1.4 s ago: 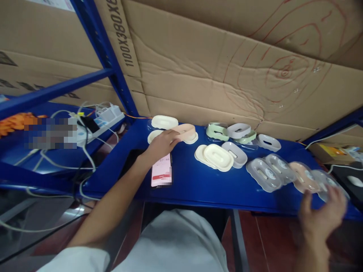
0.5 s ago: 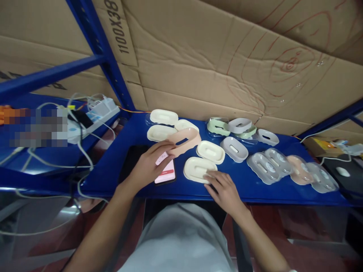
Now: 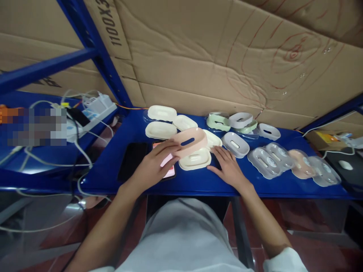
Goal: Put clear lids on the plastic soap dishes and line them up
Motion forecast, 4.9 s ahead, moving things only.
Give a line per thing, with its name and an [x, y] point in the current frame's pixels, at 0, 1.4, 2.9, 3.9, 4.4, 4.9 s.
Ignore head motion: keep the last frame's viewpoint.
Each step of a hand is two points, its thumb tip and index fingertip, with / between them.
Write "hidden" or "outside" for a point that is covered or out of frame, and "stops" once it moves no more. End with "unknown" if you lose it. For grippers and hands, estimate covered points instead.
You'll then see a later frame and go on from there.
peach slotted soap dish: [189, 141] [217, 175] [203, 175] [203, 179] [203, 180] [208, 176]
clear plastic lid: hidden hidden [209, 121] [204, 180] [203, 178] [208, 175]
left hand: [178, 157]/[182, 148] [204, 189]/[211, 184] [198, 191]/[198, 181] [198, 192]/[199, 165] [199, 194]/[201, 166] [194, 187]/[200, 169]
right hand: [208, 167]/[210, 148] [224, 191]/[220, 179] [215, 123]/[209, 115] [217, 197]/[214, 167] [215, 191]/[217, 169] [218, 190]/[220, 172]

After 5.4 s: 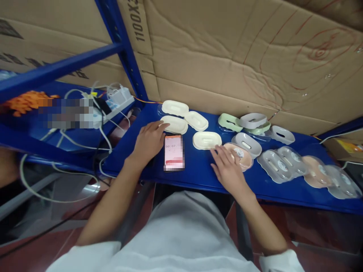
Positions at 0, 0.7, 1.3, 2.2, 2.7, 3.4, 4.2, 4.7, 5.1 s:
peach slotted soap dish: [238, 156] [206, 145] stops
clear plastic lid: [238, 155] [206, 143] stops
cream soap dish base: [207, 141] [207, 141] [207, 141] [209, 167] hidden hidden hidden hidden hidden
green slotted soap dish: [230, 122] [230, 122] [228, 122] [225, 163] [210, 169] [211, 179] [209, 175] [214, 172] [214, 171]
clear plastic lid: hidden hidden hidden [218, 127] [218, 127] [218, 127] [220, 133] [215, 171] [215, 169]
cream soap dish base: [175, 109] [175, 109] [193, 116] stops
left hand: [164, 134]/[169, 126] [165, 112]/[166, 103] [183, 118]/[182, 116] [195, 183]/[202, 179] [197, 186]/[203, 177] [198, 191]/[205, 183] [199, 187]/[202, 179] [205, 183]/[206, 157] [204, 181]/[210, 162]
right hand: [217, 164]/[210, 150] [201, 172]/[194, 165] [224, 124]/[230, 125] [231, 179]/[229, 170] [214, 190]/[202, 180] [239, 143]/[234, 134] [223, 141]/[222, 129] [220, 186]/[214, 172] [217, 188]/[214, 168]

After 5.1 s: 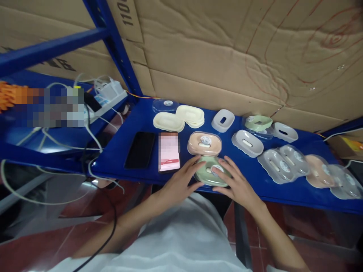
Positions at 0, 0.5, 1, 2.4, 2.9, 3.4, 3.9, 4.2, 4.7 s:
green slotted soap dish: [212, 172] [215, 171] [214, 167] [215, 134] stops
clear plastic lid: [213, 170] [215, 170] [215, 166] [216, 131] stops
cream soap dish base: [190, 114] [190, 114] [190, 114] [201, 160] [224, 185] [218, 165] [198, 168] hidden hidden
gray slotted soap dish: [223, 120] [223, 120] [223, 120] [223, 120] [223, 117] [255, 159] [215, 165] [211, 167] [213, 165]
left hand: [202, 182]/[208, 162] [200, 182]/[207, 166] [192, 135]/[196, 127] [181, 169]/[186, 167] [204, 192]/[209, 191] [202, 175]/[209, 171] [196, 179]/[204, 164] [194, 178]/[200, 169] [198, 164]/[199, 155]
right hand: [215, 189]/[212, 169] [216, 186]/[215, 168] [218, 178]/[224, 160] [229, 167]/[225, 154] [226, 122]/[226, 120] [250, 181]/[254, 172] [203, 182]/[200, 169] [211, 183]/[205, 170] [213, 180]/[205, 169]

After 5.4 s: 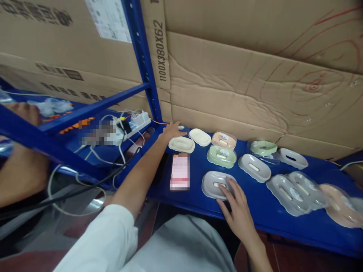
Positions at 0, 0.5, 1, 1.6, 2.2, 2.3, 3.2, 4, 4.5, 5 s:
gray slotted soap dish: [219, 185] [220, 184] [223, 184] [223, 184] [222, 186] [222, 184] [220, 181] [229, 135] stops
clear plastic lid: [180, 129] [178, 126] [217, 174] [224, 181] [224, 185] [223, 183] [221, 179] [229, 133] stops
left hand: [187, 134]/[181, 122] [187, 125]/[182, 125] [222, 174]/[218, 165] [219, 197]/[225, 186] [218, 199]/[225, 190] [216, 199]/[224, 190] [213, 194]/[220, 184] [117, 75]/[120, 74] [183, 136]/[182, 132] [168, 149]/[174, 142]
right hand: [221, 199]/[219, 185] [222, 198]/[225, 180] [225, 199]/[244, 176] [227, 199]/[231, 180] [231, 202]/[231, 186] [230, 202]/[229, 185] [227, 197]/[224, 182] [232, 142]/[234, 132] [250, 144]/[249, 137] [258, 150]/[260, 144]

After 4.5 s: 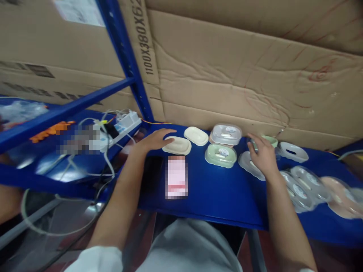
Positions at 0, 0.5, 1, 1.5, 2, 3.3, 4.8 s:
cream soap dish base: [177, 146] [175, 144] [179, 139] [191, 191] hidden [221, 183] hidden
green slotted soap dish: [269, 141] [262, 142] [261, 142] [259, 143] [260, 141] [260, 141] [221, 189]
left hand: [176, 137]/[174, 132] [160, 152]/[167, 144] [172, 140]/[170, 138] [188, 183]/[195, 190] [209, 163]/[212, 164] unknown
right hand: [249, 141]/[247, 133] [257, 147]/[258, 139] [254, 145]/[264, 137] [252, 149]/[258, 138] [188, 269]/[174, 248] [232, 184]/[228, 176] [222, 210]/[215, 193]

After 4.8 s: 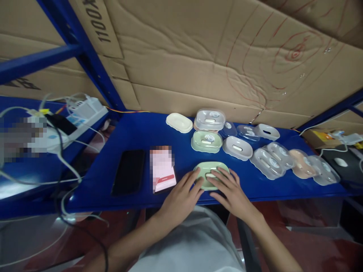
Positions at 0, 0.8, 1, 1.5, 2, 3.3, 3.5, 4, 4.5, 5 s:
green slotted soap dish: [211, 175] [212, 177] [213, 178] [213, 176] [213, 177] [214, 177] [214, 179] [217, 178] [219, 175] [235, 124]
clear plastic lid: [228, 128] [230, 126] [230, 126] [248, 126] [205, 169] [214, 174] [214, 177] [218, 176] [221, 173] [236, 122]
left hand: [202, 190]/[204, 179] [205, 193]/[202, 181] [205, 192]/[203, 181] [203, 191]/[202, 180] [203, 191]/[203, 179] [206, 193]/[204, 174] [206, 192]/[203, 175] [204, 192]/[207, 177] [205, 192]/[207, 175] [201, 200]/[210, 195]
right hand: [213, 193]/[205, 179] [222, 130]/[229, 123] [222, 129]/[232, 123] [254, 124]/[250, 116] [218, 187]/[213, 170] [223, 191]/[216, 175] [221, 192]/[216, 177] [223, 192]/[221, 175] [228, 188]/[232, 172] [236, 130]/[238, 119]

